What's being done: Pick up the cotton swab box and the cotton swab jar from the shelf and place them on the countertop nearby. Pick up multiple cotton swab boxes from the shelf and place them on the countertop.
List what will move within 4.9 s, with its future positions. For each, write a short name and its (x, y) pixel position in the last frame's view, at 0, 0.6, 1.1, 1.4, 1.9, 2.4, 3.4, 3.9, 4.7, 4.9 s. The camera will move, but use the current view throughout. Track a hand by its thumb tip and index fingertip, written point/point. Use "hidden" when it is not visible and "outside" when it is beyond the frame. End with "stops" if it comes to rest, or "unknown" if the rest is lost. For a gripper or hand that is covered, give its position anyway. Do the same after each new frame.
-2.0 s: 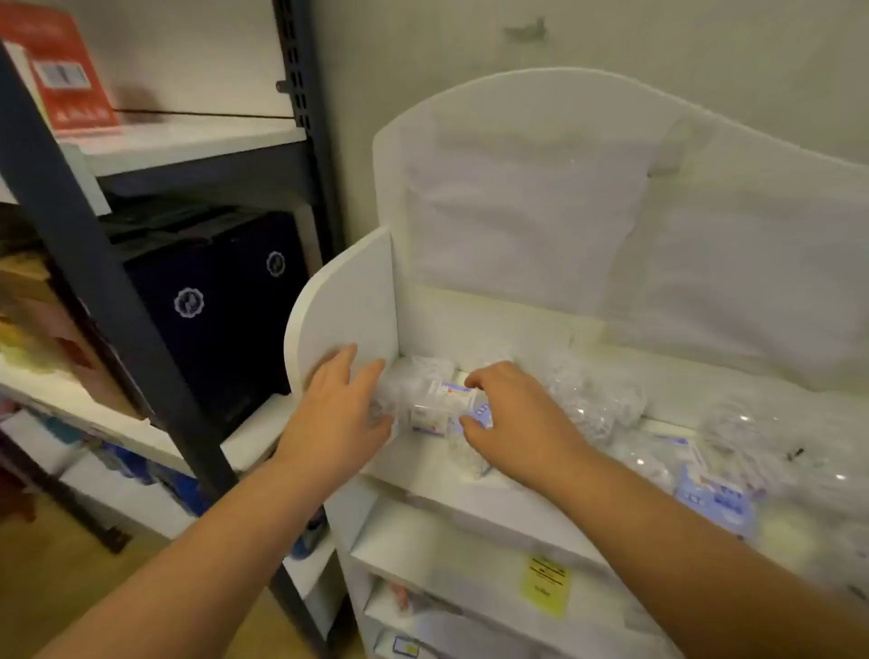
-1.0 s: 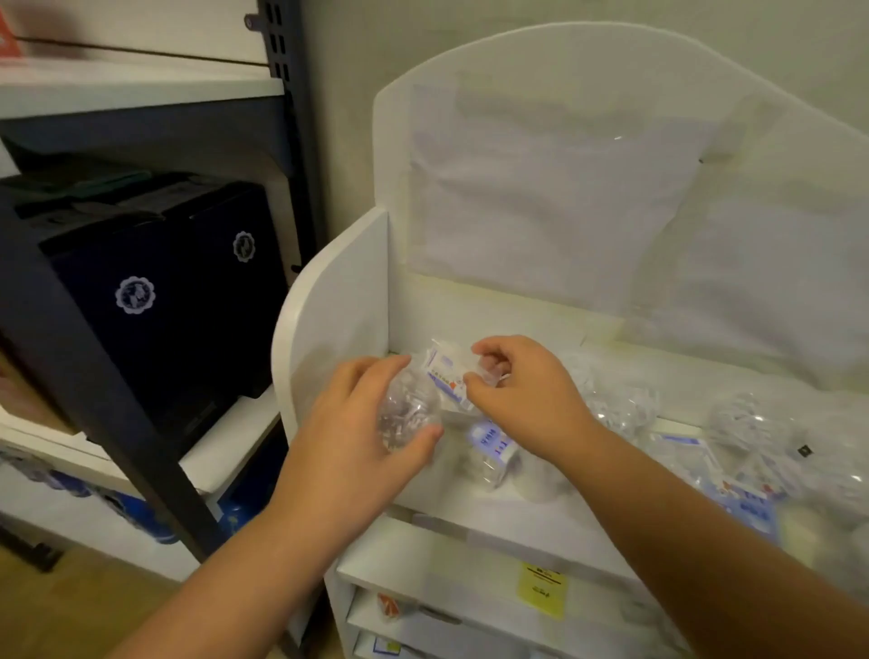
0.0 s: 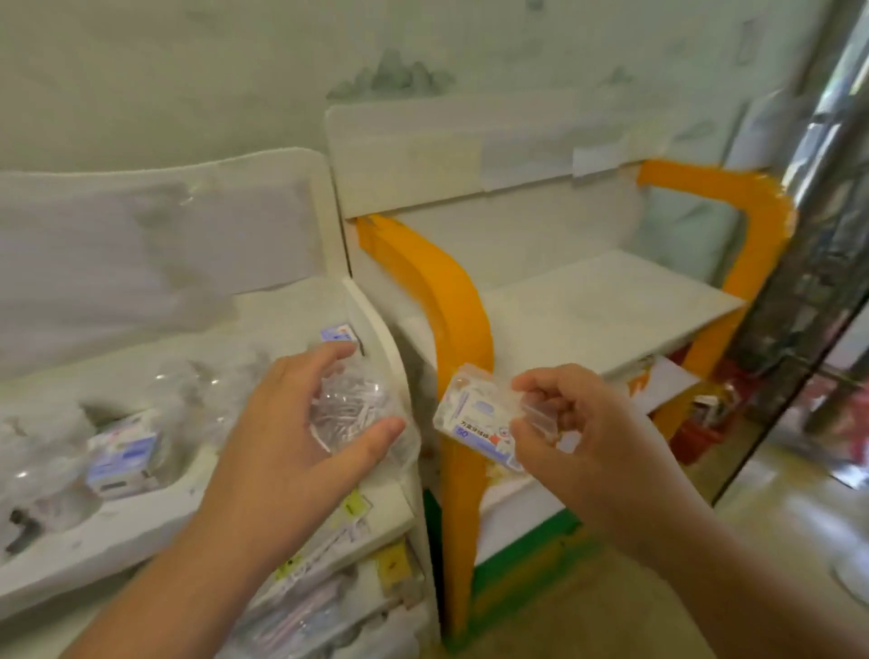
clear domed cotton swab jar: (356, 408) (600, 313) (594, 276) (552, 273) (528, 273) (528, 271) (531, 274) (531, 274) hidden hidden
flat clear cotton swab box: (489, 419) (710, 341) (677, 282) (624, 271) (605, 260) (591, 271) (590, 263) stops
left hand: (405, 431)/(366, 347) (640, 323)/(620, 267) (621, 277)/(604, 240) (578, 275)/(562, 245) (551, 267)/(531, 246) (553, 274)/(522, 245) (573, 272)/(542, 242) (524, 287)/(492, 252) (136, 539)/(39, 496) outside
right hand: (508, 429)/(508, 393) (722, 340)/(726, 313) (687, 274)/(687, 253) (641, 263)/(635, 249) (620, 250)/(614, 240) (609, 259)/(601, 252) (582, 255)/(570, 240) (545, 249)/(521, 227) (224, 415)/(196, 394) (88, 453)/(53, 432)

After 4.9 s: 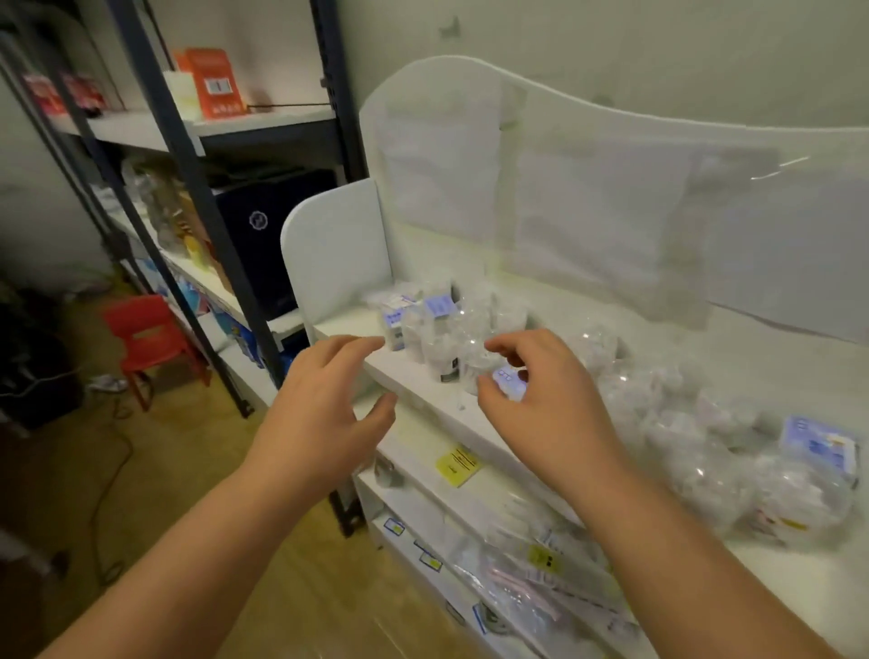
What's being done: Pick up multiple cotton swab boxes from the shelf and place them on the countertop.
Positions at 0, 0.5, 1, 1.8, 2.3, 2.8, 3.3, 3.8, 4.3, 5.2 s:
flat clear cotton swab box: hidden hidden (372, 290) (365, 301) (353, 303) (337, 257) (388, 252) (538, 323) hidden hidden
blue 1+1 cotton swab box pack: (396, 325) (396, 325) (396, 325) (396, 320) (402, 331) (373, 281) (441, 282) (626, 462) hidden hidden
left hand: (396, 390)/(386, 327) (350, 315)/(348, 286) (355, 303)/(371, 282) (355, 312)/(357, 300) (347, 307)/(346, 302) (335, 265)/(337, 253) (382, 257)/(394, 238) (529, 340)/(550, 297) unknown
right hand: (484, 372)/(481, 340) (418, 324)/(416, 304) (384, 298)/(384, 283) (387, 306)/(393, 288) (395, 329)/(391, 304) (353, 287)/(370, 281) (414, 283)/(440, 268) (553, 454)/(633, 422) unknown

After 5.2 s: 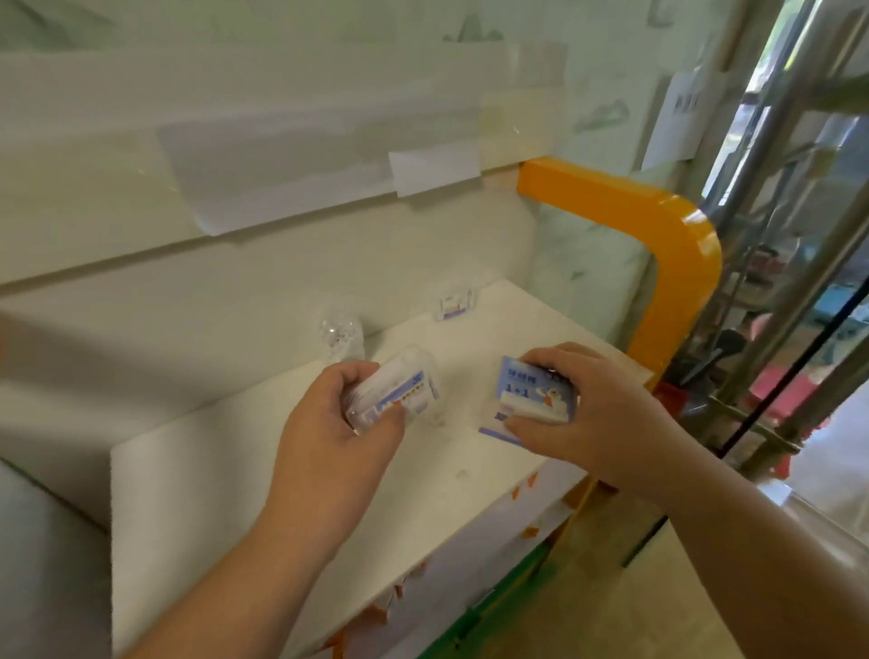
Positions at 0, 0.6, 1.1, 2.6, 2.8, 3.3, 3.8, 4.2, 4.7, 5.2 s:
flat clear cotton swab box: (394, 393) (477, 322) (467, 308) stops
blue 1+1 cotton swab box pack: (530, 401) (542, 348) (539, 338) (474, 294) (500, 279) stops
left hand: (402, 408)/(389, 381) (485, 330)/(473, 308) (469, 316)/(460, 295) (449, 317)/(434, 290) (437, 317)/(416, 283) (270, 397)/(212, 347) unknown
right hand: (501, 426)/(517, 382) (569, 332)/(571, 315) (562, 321)/(556, 290) (494, 282)/(481, 261) (481, 281)/(468, 261) (330, 350)/(307, 317) outside unknown

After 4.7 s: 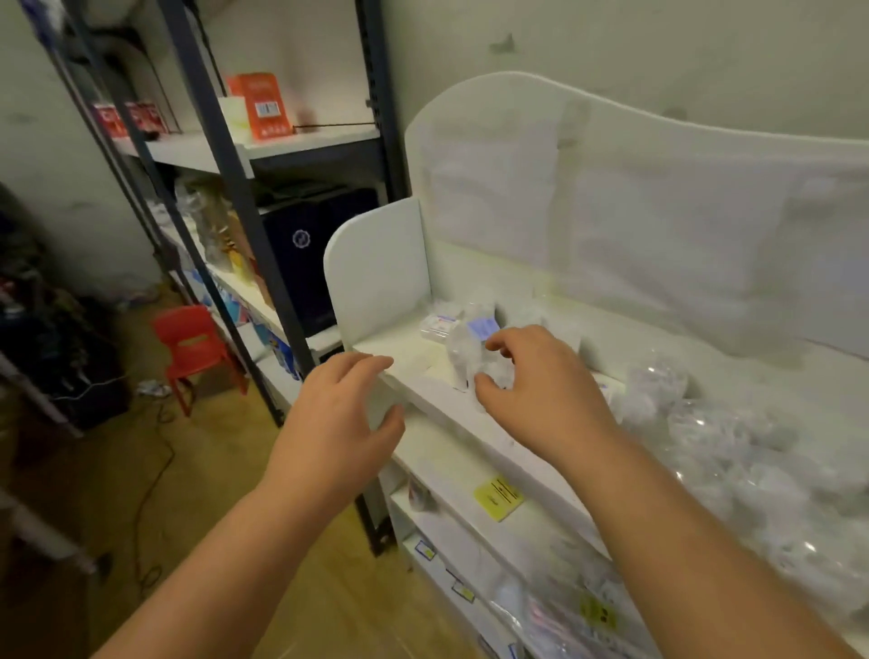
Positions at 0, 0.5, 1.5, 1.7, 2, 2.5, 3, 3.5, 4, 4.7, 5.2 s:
flat clear cotton swab box: (439, 326) (439, 326) (418, 322) (399, 310) (375, 299) (371, 288) (377, 258) (486, 286) outside hidden hidden
flat clear cotton swab box: (445, 310) (445, 310) (445, 310) (445, 310) (436, 306) (442, 296) (449, 284) (620, 343) hidden hidden hidden
left hand: (402, 401)/(391, 348) (400, 335)/(399, 302) (417, 334)/(417, 315) (401, 323)/(399, 299) (380, 314)/(375, 285) (371, 296)/(371, 278) (377, 262)/(379, 246) (487, 295)/(491, 265) outside unknown
right hand: (478, 371)/(485, 339) (445, 328)/(450, 308) (428, 295)/(438, 283) (435, 294)/(441, 283) (436, 299)/(438, 295) (408, 324)/(421, 305) (423, 272)/(434, 268) (597, 322)/(610, 313) unknown

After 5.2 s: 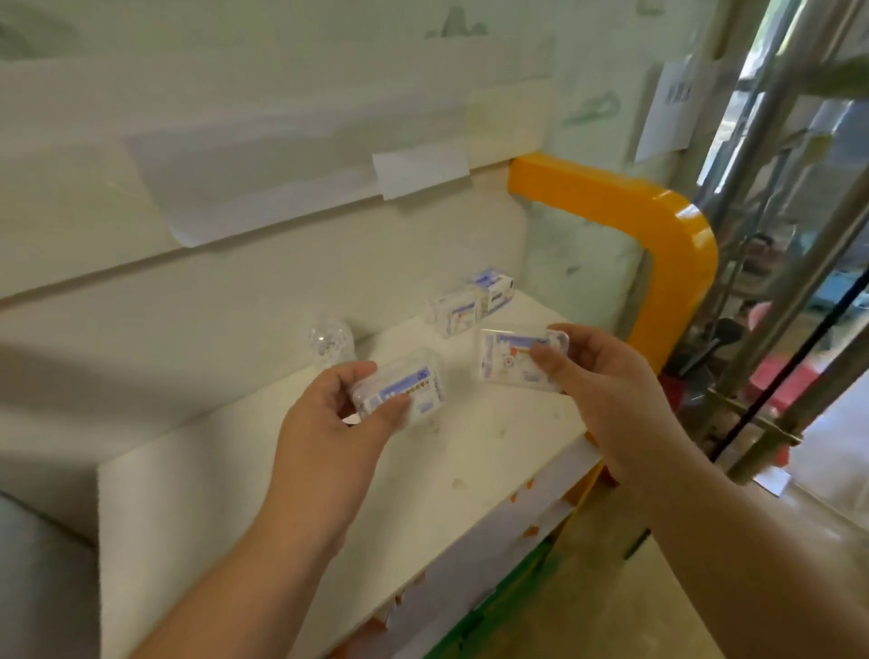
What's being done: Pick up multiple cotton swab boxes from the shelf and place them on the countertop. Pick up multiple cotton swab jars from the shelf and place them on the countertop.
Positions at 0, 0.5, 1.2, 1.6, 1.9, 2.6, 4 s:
flat clear cotton swab box: (399, 391) (477, 331) (481, 312) (482, 310) (482, 310) hidden hidden
flat clear cotton swab box: (523, 359) (551, 318) (535, 327) (502, 328) (497, 328) hidden hidden
left hand: (402, 397)/(380, 367) (473, 346)/(461, 325) (471, 323)/(459, 309) (445, 341)/(432, 315) (443, 346)/(433, 320) (369, 394)/(326, 345) unknown
right hand: (531, 344)/(539, 330) (555, 317)/(558, 303) (545, 331)/(541, 315) (511, 336)/(510, 319) (506, 336)/(511, 318) (438, 342)/(424, 307) unknown

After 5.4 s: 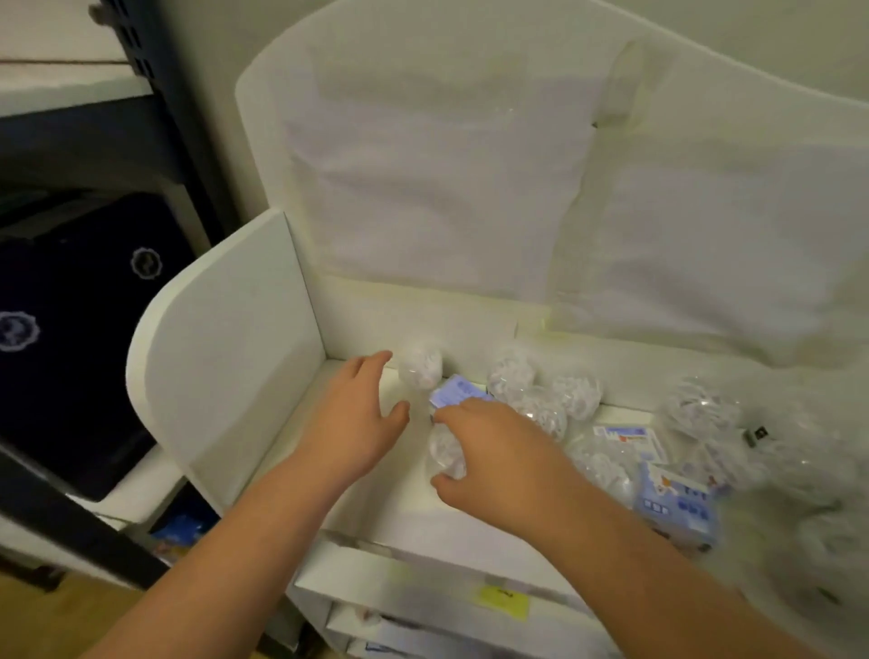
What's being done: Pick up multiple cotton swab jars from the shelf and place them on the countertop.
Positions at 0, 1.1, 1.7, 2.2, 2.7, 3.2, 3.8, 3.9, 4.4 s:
small clear cotton swab jar: (421, 365) (542, 360) hidden hidden hidden outside outside outside outside
small clear cotton swab jar: (447, 451) (794, 480) hidden hidden hidden hidden outside outside outside
left hand: (405, 404)/(387, 352) (562, 387)/(524, 328) unknown
right hand: (434, 471)/(436, 432) (682, 457)/(748, 383) unknown

